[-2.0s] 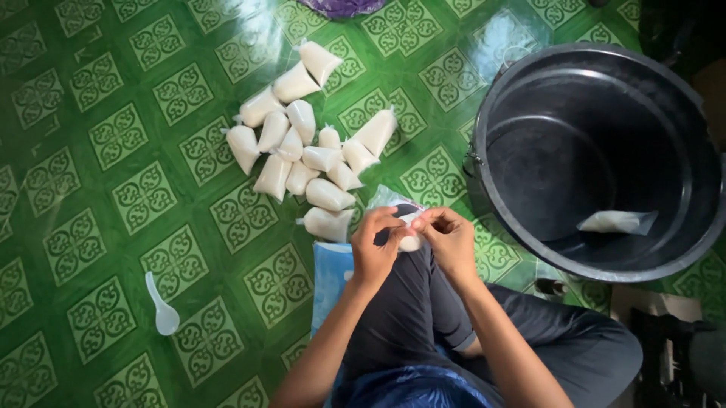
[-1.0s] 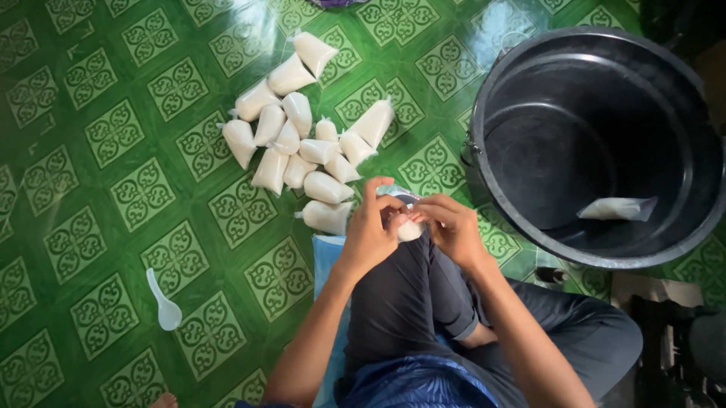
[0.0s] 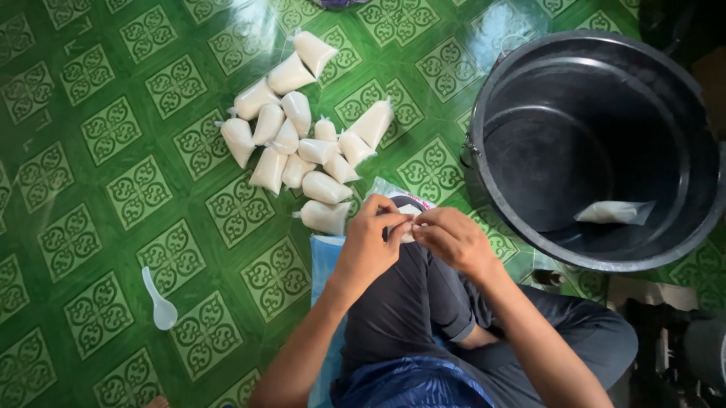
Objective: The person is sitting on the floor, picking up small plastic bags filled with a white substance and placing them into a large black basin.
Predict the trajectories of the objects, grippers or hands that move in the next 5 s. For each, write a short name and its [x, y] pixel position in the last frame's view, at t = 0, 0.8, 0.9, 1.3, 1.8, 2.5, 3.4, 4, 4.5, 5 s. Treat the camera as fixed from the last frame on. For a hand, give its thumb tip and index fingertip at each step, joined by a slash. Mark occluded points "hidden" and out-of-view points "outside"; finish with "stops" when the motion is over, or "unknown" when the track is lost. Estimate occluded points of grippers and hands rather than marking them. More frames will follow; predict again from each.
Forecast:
small plastic bag of white powder: [407, 223] [403, 224] [402, 223] [405, 223] [366, 197] [309, 171] stops
small plastic bag of white powder: [611, 212] [611, 212] [611, 212] [611, 212] [611, 212] [611, 212] [578, 221] [608, 197] [549, 281] [494, 316]
left hand: [408, 224]/[412, 219] [391, 212]/[390, 214] [386, 211]/[387, 213] [419, 256]/[400, 202] [345, 190]/[359, 188] [384, 228]/[367, 204] unknown
right hand: [414, 231]/[417, 227] [420, 223]/[418, 227] [419, 227]/[413, 231] [419, 231]/[425, 218] [512, 273]/[499, 272] [526, 259]/[512, 259] [591, 228]/[600, 229] [635, 203]/[624, 202] [604, 279]/[598, 265] [540, 376]/[547, 339]

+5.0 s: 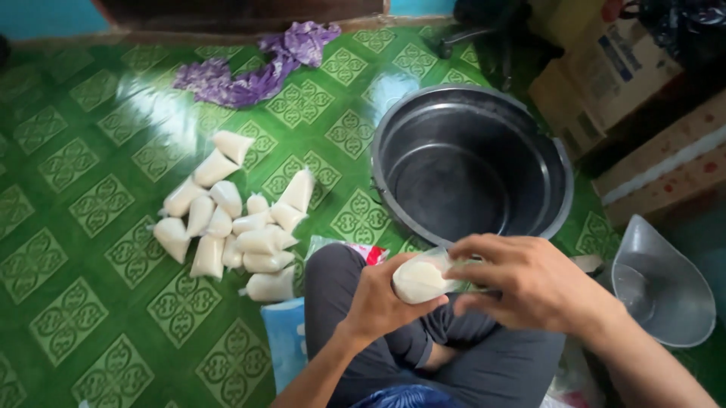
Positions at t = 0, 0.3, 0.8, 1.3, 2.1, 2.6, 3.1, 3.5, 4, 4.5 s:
small plastic bag of white powder: [421, 280] [416, 289] [402, 294] [393, 295] [392, 315] [415, 339] [401, 271] [399, 267] [400, 284] [390, 278]
left hand: [441, 301]/[427, 262] [434, 308]/[419, 272] [420, 314]/[407, 278] [417, 312]/[408, 284] [419, 331]/[410, 297] [430, 362]/[425, 330] [435, 277]/[408, 266] [426, 295]/[399, 248] [413, 324]/[416, 290] [414, 300]/[404, 270]
right hand: [460, 307]/[454, 276] [432, 295]/[405, 265] [447, 321]/[420, 285] [433, 286]/[426, 275] [394, 283]/[414, 287] [418, 309]/[464, 309] [494, 256]/[453, 234] [418, 286]/[389, 278] [419, 273]/[401, 270] [416, 267]/[418, 265]

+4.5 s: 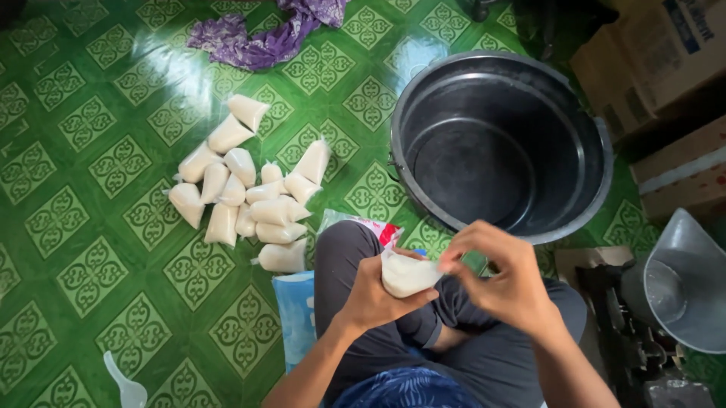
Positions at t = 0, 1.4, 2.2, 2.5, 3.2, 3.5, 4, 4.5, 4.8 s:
small plastic bag of white powder: [408, 274] [418, 325] [345, 257] [347, 254] [365, 249] [367, 254] [370, 253] [369, 253] [376, 253]
left hand: [432, 297]/[423, 264] [438, 346]/[424, 315] [347, 244]/[345, 244] [340, 242]/[342, 243] [364, 261]/[346, 233] [358, 258]/[348, 235] [369, 260]/[351, 232] [363, 257]/[352, 242] [370, 250]/[361, 244]
right hand: [439, 265]/[441, 263] [416, 296]/[459, 294] [338, 245]/[363, 243] [368, 248]/[363, 238] [363, 236]/[364, 238] [366, 240]/[366, 241] [370, 239]/[366, 243] [379, 246]/[375, 245] [388, 257]/[379, 232]

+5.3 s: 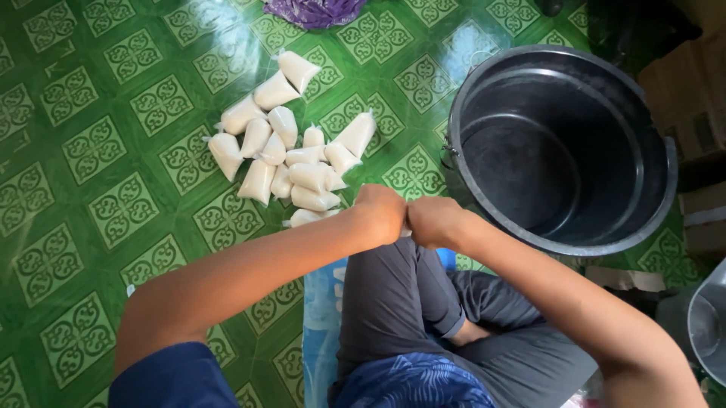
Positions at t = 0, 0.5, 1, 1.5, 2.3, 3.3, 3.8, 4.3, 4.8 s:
small plastic bag of white powder: [406, 229] [410, 232] [413, 231] [417, 246] [420, 257] [424, 231] [434, 253] [440, 245] [446, 240]
left hand: [392, 208]/[391, 216] [387, 207]/[389, 220] [391, 227]/[389, 232] [390, 234]/[391, 236] [397, 244]/[393, 249] [398, 225]/[396, 232] [426, 241]/[409, 269] [442, 227]/[445, 253] [444, 227]/[452, 249]
right hand: [405, 233]/[420, 224] [427, 224]/[435, 229] [432, 216]/[434, 213] [418, 231]/[433, 226] [431, 251]/[446, 246] [444, 229]/[447, 230] [445, 242]/[462, 264] [455, 228]/[470, 243] [459, 229]/[468, 246]

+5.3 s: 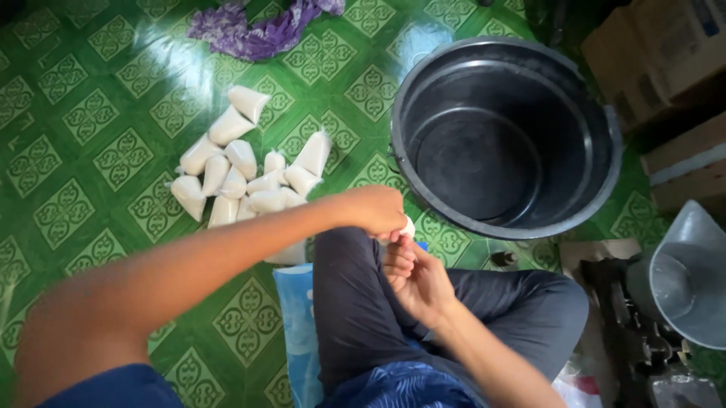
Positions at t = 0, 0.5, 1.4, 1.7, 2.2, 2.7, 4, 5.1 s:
small plastic bag of white powder: [406, 228] [443, 208] [579, 350] [510, 310] [498, 274] [476, 248] [361, 236] [349, 238]
left hand: [402, 226]/[391, 243] [463, 200]/[448, 194] [568, 299]/[550, 296] [493, 283]/[480, 277] [494, 252]/[445, 253] [481, 230]/[453, 240] [352, 227]/[348, 245] [347, 235]/[350, 231]
right hand: [405, 235]/[404, 238] [461, 217]/[471, 210] [533, 262]/[536, 264] [520, 254]/[522, 254] [530, 249]/[549, 253] [495, 240]/[499, 259] [375, 223]/[388, 240] [357, 235]/[354, 231]

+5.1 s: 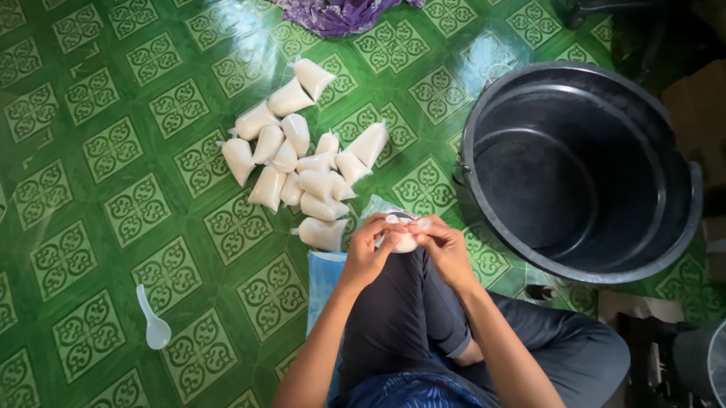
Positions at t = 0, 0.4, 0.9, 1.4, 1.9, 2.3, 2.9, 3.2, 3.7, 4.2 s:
left hand: [404, 235]/[407, 231] [401, 224]/[381, 200] [415, 231]/[412, 213] [415, 231]/[405, 208] [408, 231]/[399, 216] [409, 232]/[398, 226] [410, 229]/[415, 218] [417, 232]/[416, 228] [398, 229]/[392, 234] [407, 236]/[394, 221]
right hand: [410, 236]/[407, 231] [412, 228]/[426, 207] [414, 232]/[410, 226] [418, 227]/[412, 220] [420, 232]/[414, 238] [413, 240]/[417, 239] [412, 244]/[418, 243] [413, 242]/[418, 243] [428, 238]/[429, 243] [413, 242]/[413, 237]

